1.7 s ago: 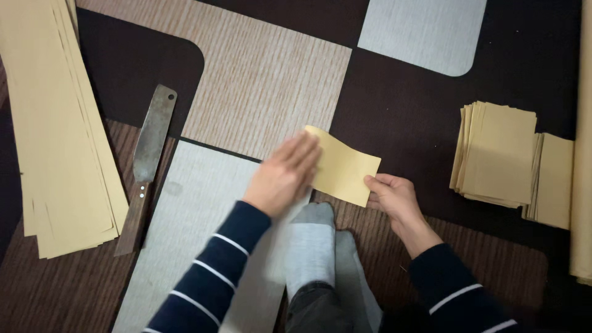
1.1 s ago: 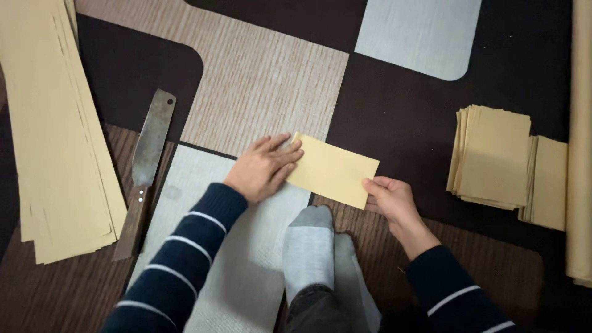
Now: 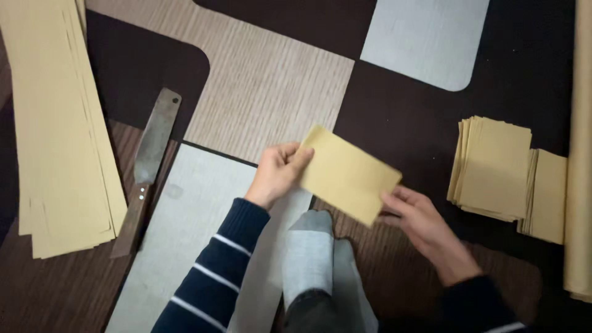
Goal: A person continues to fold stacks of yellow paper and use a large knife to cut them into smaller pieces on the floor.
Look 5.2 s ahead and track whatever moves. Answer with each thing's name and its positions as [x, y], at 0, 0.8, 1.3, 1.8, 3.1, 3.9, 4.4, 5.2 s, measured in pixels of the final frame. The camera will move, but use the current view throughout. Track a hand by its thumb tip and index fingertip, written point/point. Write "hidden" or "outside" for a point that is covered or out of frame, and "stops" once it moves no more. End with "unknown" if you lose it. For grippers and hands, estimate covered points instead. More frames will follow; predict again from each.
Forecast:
large knife with wooden handle: [146, 171] [146, 171] [163, 160] [269, 189] [309, 175] [298, 167] [299, 167] [179, 194]
small folded yellow paper: [349, 176] [342, 198] [381, 193] [406, 185] [385, 192] [384, 187] [388, 198] [512, 166]
left hand: [313, 149]/[315, 156] [243, 175]/[229, 166] [162, 199]/[143, 196] [240, 218]/[232, 195] [285, 203]/[279, 178] [272, 193]/[267, 167] [280, 191]/[267, 165] [182, 223]/[162, 220]
right hand: [380, 194]/[375, 193] [354, 205]/[351, 198] [394, 194]/[377, 191] [416, 187]/[401, 183] [390, 191]/[389, 194] [387, 189]/[388, 191] [397, 201]/[388, 194] [519, 164]/[534, 162]

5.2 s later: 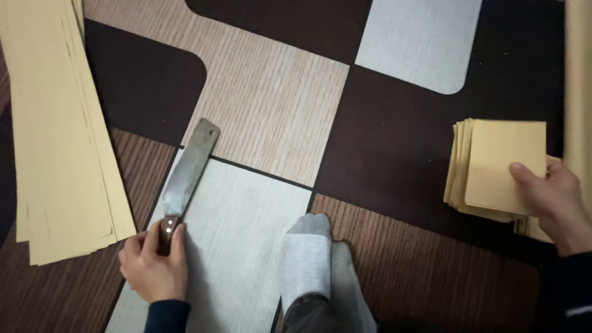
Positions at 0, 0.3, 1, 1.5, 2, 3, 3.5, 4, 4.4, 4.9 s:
small folded yellow paper: [506, 166] [491, 167] stops
yellow paper strip: [53, 128] [53, 128] [47, 127] [49, 125] [48, 125] [220, 134] [222, 137] [221, 136] [235, 145] [265, 177]
left hand: [181, 228]/[160, 226] [158, 218]/[128, 211] [102, 245]/[89, 214] [98, 241]/[86, 222] [107, 242]/[91, 217] [338, 185]/[337, 181] [287, 179]/[293, 184] [288, 177]/[292, 185] [284, 175]/[286, 177] [121, 146]/[120, 134]
right hand: [513, 165]/[528, 162] [500, 174]/[528, 179] [455, 173]/[482, 153] [429, 184]/[450, 161] [422, 187]/[436, 165] [372, 192]/[366, 187] [371, 196]/[365, 191] [371, 197]/[364, 193] [387, 196]/[386, 197] [436, 209]/[426, 215]

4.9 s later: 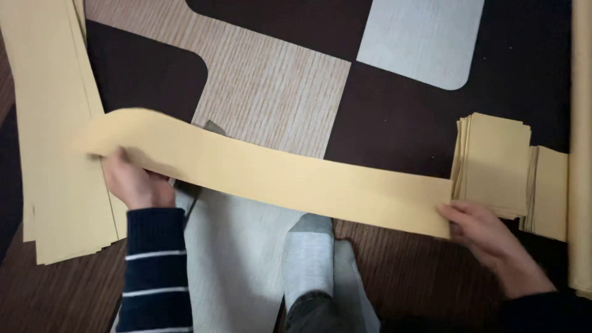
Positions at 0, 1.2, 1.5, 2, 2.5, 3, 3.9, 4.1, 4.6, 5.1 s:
yellow paper strip: [264, 176] [277, 167] [271, 159] [291, 150] [301, 162] [301, 162] [346, 174] stops
left hand: [122, 146]/[121, 134] [121, 146]/[120, 148] [113, 143]/[106, 154] [319, 177]/[331, 158] [331, 201]/[344, 184] [335, 198]/[346, 184] [264, 168]/[276, 145] [257, 177]/[272, 152] [260, 164]/[263, 156] [259, 169]/[268, 140]
right hand: [438, 207]/[428, 213] [461, 207]/[453, 210] [455, 202]/[451, 213] [382, 191]/[380, 191] [378, 192]/[372, 189] [390, 176]/[373, 189] [420, 189]/[416, 192] stops

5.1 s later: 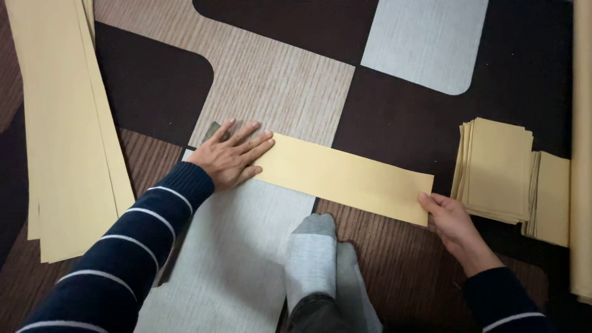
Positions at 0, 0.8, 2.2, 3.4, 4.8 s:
large knife with wooden handle: [187, 200] [187, 200] [259, 187] [280, 191] [295, 171]
yellow paper strip: [345, 179] [354, 189] [417, 207] [413, 205] [404, 198]
left hand: [262, 170]/[272, 141] [287, 148]/[281, 146] [243, 222]/[230, 200] [257, 215]/[251, 196] [280, 193]/[269, 168]
right hand: [420, 193]/[414, 197] [427, 217]/[419, 217] [430, 185]/[420, 190] [425, 185]/[416, 193] [413, 194]/[407, 200]

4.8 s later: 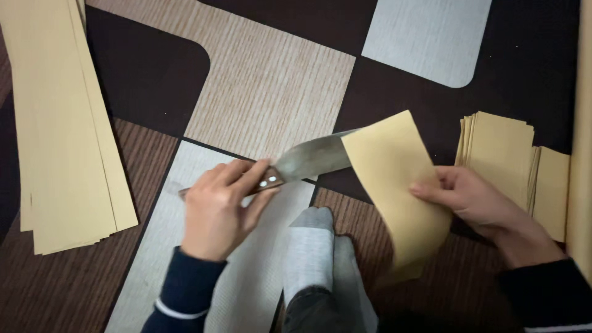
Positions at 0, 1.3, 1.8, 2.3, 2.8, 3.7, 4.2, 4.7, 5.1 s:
large knife with wooden handle: [294, 166] [177, 137] stops
yellow paper strip: [403, 194] [382, 208] [363, 194] [297, 158] [288, 160] [286, 169] [328, 169] stops
yellow paper half-strip: hidden [386, 206] [410, 197] [362, 179] stops
left hand: [278, 188]/[268, 162] [335, 167]/[335, 172] [316, 152]/[320, 163] [217, 140]/[223, 146] [209, 158]/[216, 162] [210, 161]/[214, 162] [338, 202]/[350, 184] [337, 205]/[349, 190] [338, 203]/[348, 190]
right hand: [413, 190]/[406, 195] [376, 188]/[378, 184] [407, 156]/[411, 146] [391, 202]/[388, 200] [369, 182]/[367, 185] [363, 183]/[362, 188] [349, 185]/[352, 184] [356, 179]/[354, 186] [353, 179]/[353, 186]

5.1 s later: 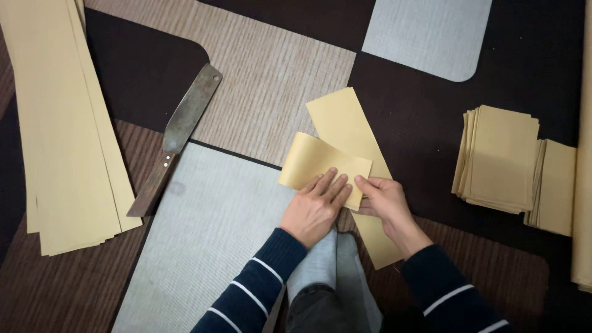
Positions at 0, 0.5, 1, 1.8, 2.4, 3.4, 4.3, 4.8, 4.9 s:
large knife with wooden handle: [176, 140] [176, 140] [176, 140] [176, 140] [176, 140] [176, 140] [271, 181] [297, 177] [308, 171]
yellow paper strip: [327, 166] [328, 167] [326, 174] [325, 174] [328, 172] [379, 195] [412, 179] [389, 188] [389, 188]
left hand: [339, 201]/[350, 187] [343, 207]/[347, 177] [289, 189]/[300, 163] [287, 175]/[297, 155] [296, 156]/[290, 128] [211, 151]/[196, 133] [250, 209]/[242, 186] [276, 201]/[270, 181] [283, 196]/[278, 173]
right hand: [355, 176]/[354, 183] [355, 176]/[355, 183] [358, 176]/[358, 183] [359, 178]/[357, 184] [360, 178]/[356, 185] [380, 185]/[372, 192] [419, 173]/[400, 174] [390, 179]/[389, 189] [389, 180]/[391, 189]

